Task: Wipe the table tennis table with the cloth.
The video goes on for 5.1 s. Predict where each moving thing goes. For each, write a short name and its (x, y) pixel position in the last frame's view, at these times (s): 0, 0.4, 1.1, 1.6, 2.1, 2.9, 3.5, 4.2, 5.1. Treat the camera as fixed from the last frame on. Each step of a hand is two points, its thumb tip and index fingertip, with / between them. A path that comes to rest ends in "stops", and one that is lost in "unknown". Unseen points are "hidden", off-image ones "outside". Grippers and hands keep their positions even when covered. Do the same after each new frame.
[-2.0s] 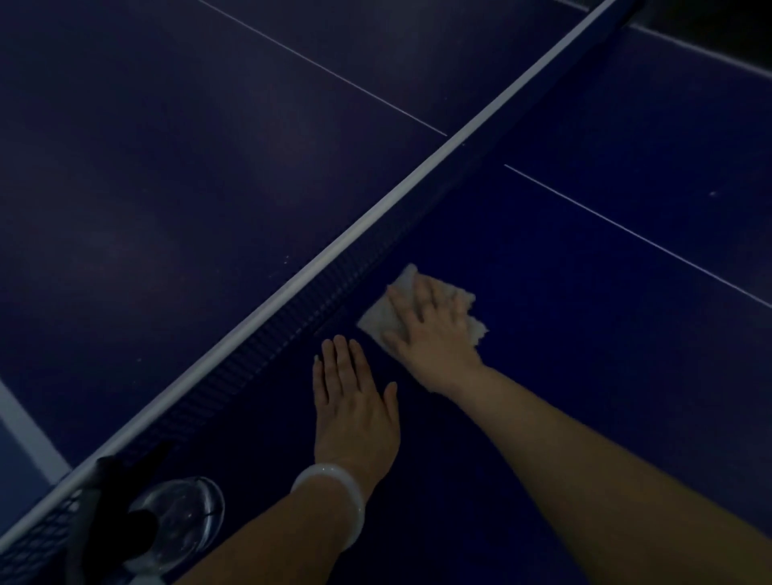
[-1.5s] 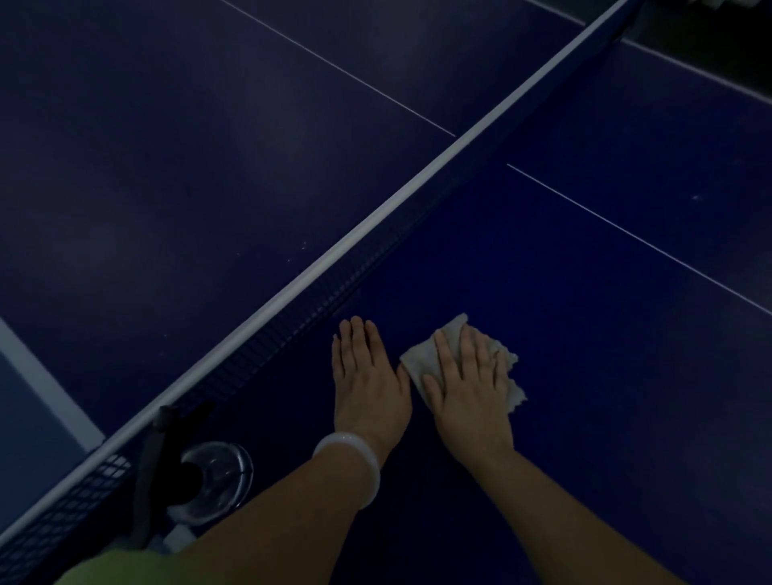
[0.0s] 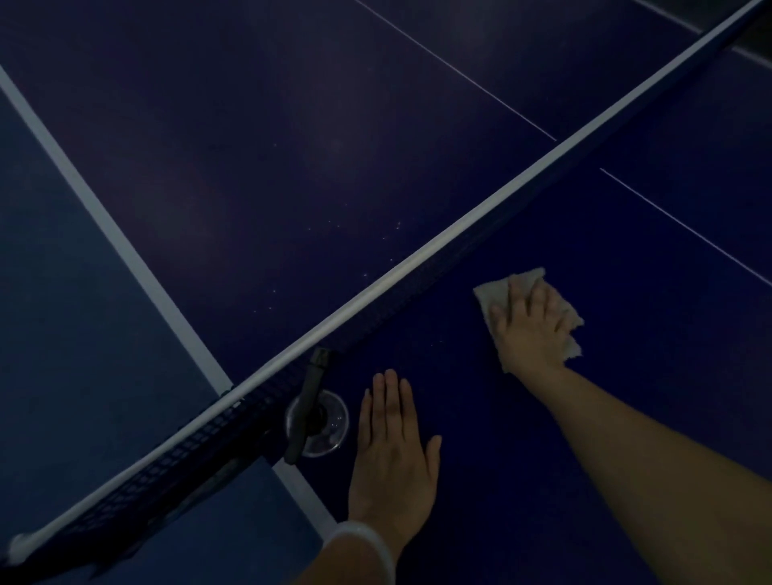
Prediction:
grey cleaning cloth: (528, 316) (507, 340) (543, 451) (652, 563) outside outside outside outside outside
left hand: (434, 433)/(399, 386) (433, 433)/(397, 386) (433, 433)/(399, 382) (434, 435)/(398, 385) (442, 440)/(403, 382) outside/(584, 541) outside outside outside
right hand: (498, 311)/(523, 278) (483, 343)/(498, 304) (507, 442)/(538, 409) (624, 529)/(670, 524) outside outside outside outside outside

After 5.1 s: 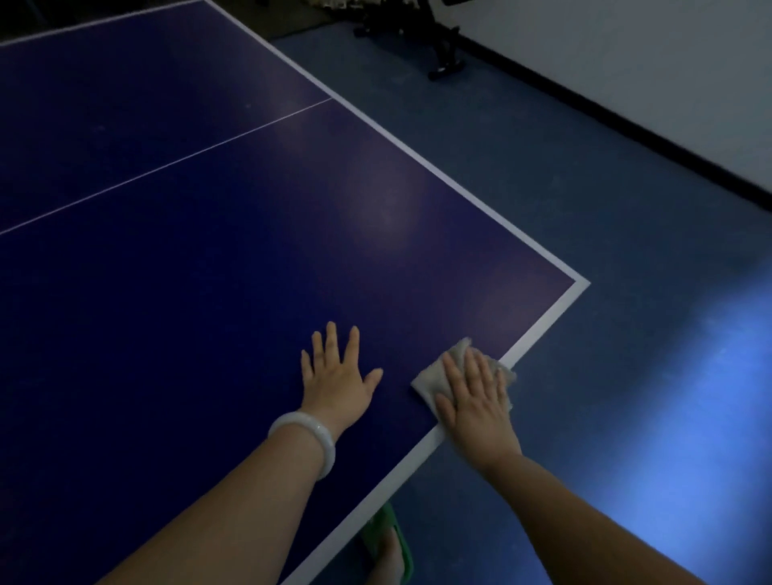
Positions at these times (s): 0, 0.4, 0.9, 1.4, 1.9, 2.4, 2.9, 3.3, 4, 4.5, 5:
grey cleaning cloth: (463, 384) (475, 366) (489, 337) (560, 276) (586, 282) (657, 199) (650, 91) (589, 56) (453, 27) (352, 39) (309, 75)
left hand: (378, 367)/(349, 324) (380, 375)/(347, 331) (388, 364)/(353, 326) (507, 307)/(452, 268) (520, 304)/(454, 264) (581, 208)/(552, 211) (584, 101)/(558, 106) (539, 69)/(512, 73) (450, 71)/(427, 83) (356, 79)/(337, 95) (347, 106)/(338, 126)
right hand: (441, 391)/(451, 352) (454, 376)/(460, 341) (466, 349)/(468, 315) (539, 277)/(549, 255) (588, 273)/(592, 285) (652, 191)/(661, 195) (643, 83)/(650, 86) (586, 51)/(591, 50) (456, 21)/(453, 24) (352, 30)/(345, 37) (310, 69)/(297, 76)

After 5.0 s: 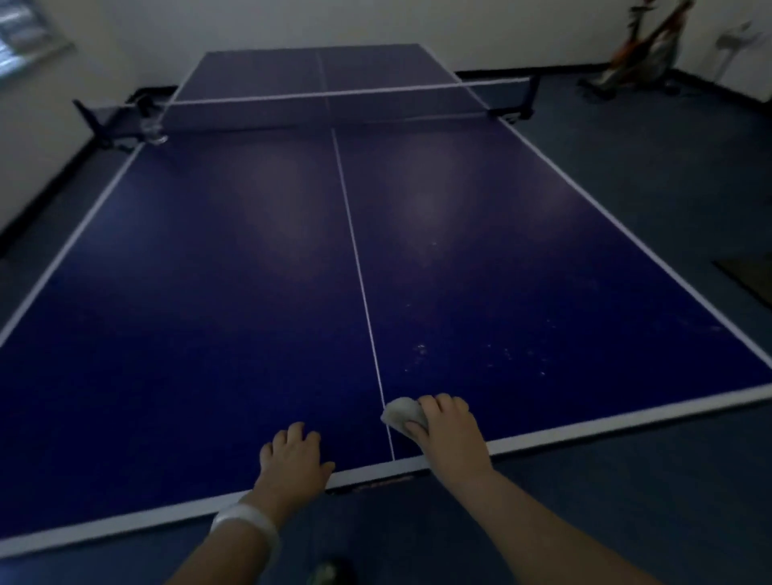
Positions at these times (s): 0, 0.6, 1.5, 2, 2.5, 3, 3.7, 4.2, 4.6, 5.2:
grey cleaning cloth: (407, 419) (425, 414) (413, 338) (415, 401) (431, 417) (480, 415) (577, 378) (581, 356) (496, 349) (503, 353)
left hand: (335, 456)/(320, 430) (333, 387)/(305, 366) (330, 390)/(302, 372) (330, 390)/(304, 372) (330, 390)/(303, 371) (374, 372)/(351, 352) (432, 378)/(400, 358) stops
right hand: (406, 418)/(417, 403) (406, 430)/(404, 405) (392, 340)/(395, 314) (396, 415)/(394, 380) (411, 431)/(410, 396) (460, 421)/(456, 393) (552, 381)/(563, 346) (546, 359)/(564, 324) (480, 365)/(476, 325) (488, 365)/(480, 335)

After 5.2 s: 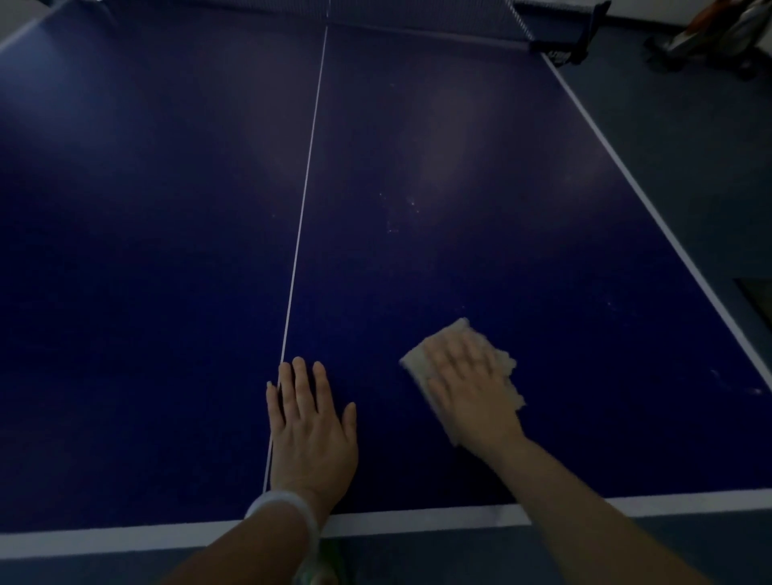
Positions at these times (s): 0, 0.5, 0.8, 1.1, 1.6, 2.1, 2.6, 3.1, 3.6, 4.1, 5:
grey cleaning cloth: (462, 376) (433, 338) (508, 331) (417, 346) (427, 301) (443, 246) (430, 296) (456, 353) (458, 401) (544, 443) (701, 455)
left hand: (348, 403)/(314, 361) (348, 397)/(313, 378) (327, 339)/(295, 321) (323, 326)/(281, 309) (321, 326)/(282, 308) (322, 324)/(282, 304) (322, 325)/(282, 306) (322, 326)/(281, 302) (324, 325)/(281, 299) (455, 399)/(416, 359) (545, 377)/(510, 340)
right hand: (437, 388)/(437, 344) (414, 341)/(415, 305) (478, 322)/(497, 291) (388, 348)/(396, 316) (398, 302)/(413, 266) (419, 246)/(433, 219) (409, 306)/(423, 267) (433, 372)/(440, 322) (430, 407)/(431, 364) (516, 459)/(512, 411) (672, 446)/(672, 408)

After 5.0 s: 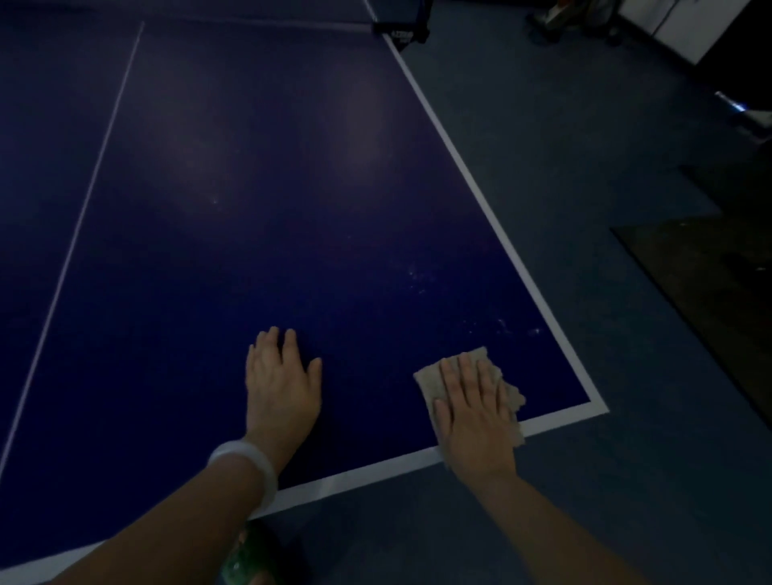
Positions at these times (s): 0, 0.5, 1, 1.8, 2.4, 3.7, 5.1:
grey cleaning cloth: (470, 402) (546, 361) (524, 365) (502, 292) (496, 267) (437, 262) (457, 341)
left hand: (317, 358)/(287, 327) (356, 348)/(315, 326) (356, 348)/(316, 326) (357, 344)/(316, 321) (362, 342)/(319, 329) (380, 360)/(335, 355) (376, 363)/(331, 359)
right hand: (443, 399)/(453, 362) (522, 347)/(537, 317) (500, 361)/(504, 329) (488, 291)/(485, 263) (476, 270)/(473, 242) (416, 270)/(403, 244) (446, 364)/(424, 332)

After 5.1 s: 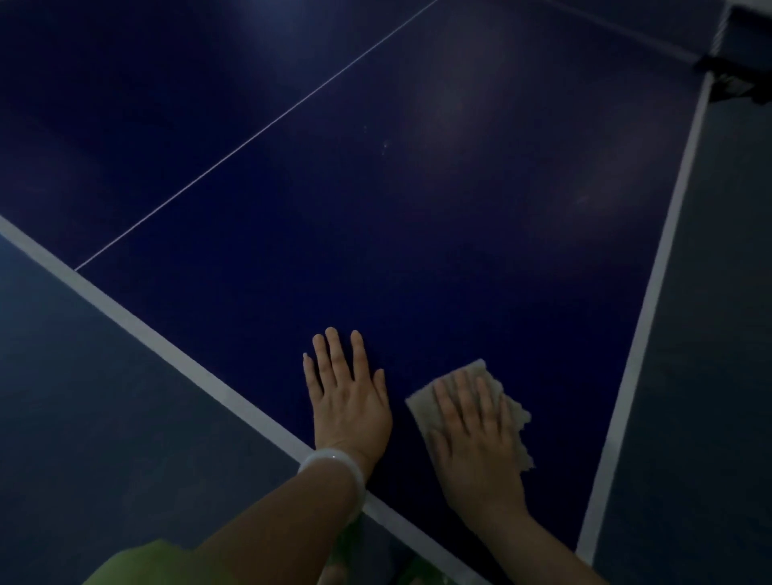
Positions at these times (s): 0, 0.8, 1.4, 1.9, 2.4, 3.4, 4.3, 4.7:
grey cleaning cloth: (469, 421) (561, 511) (566, 488) (604, 355) (625, 290) (498, 378) (586, 292) (609, 292)
left hand: (376, 368)/(347, 332) (379, 371)/(350, 334) (481, 402)/(435, 370) (478, 402)/(437, 369) (469, 404)/(430, 378) (442, 420)/(383, 413) (432, 418)/(384, 413) (525, 281)/(484, 266)
right hand: (438, 430)/(448, 384) (534, 508)/(541, 460) (547, 519)/(531, 465) (580, 348)/(583, 312) (604, 282)/(608, 251) (503, 415)/(462, 390) (573, 299)/(548, 266) (603, 318)/(572, 292)

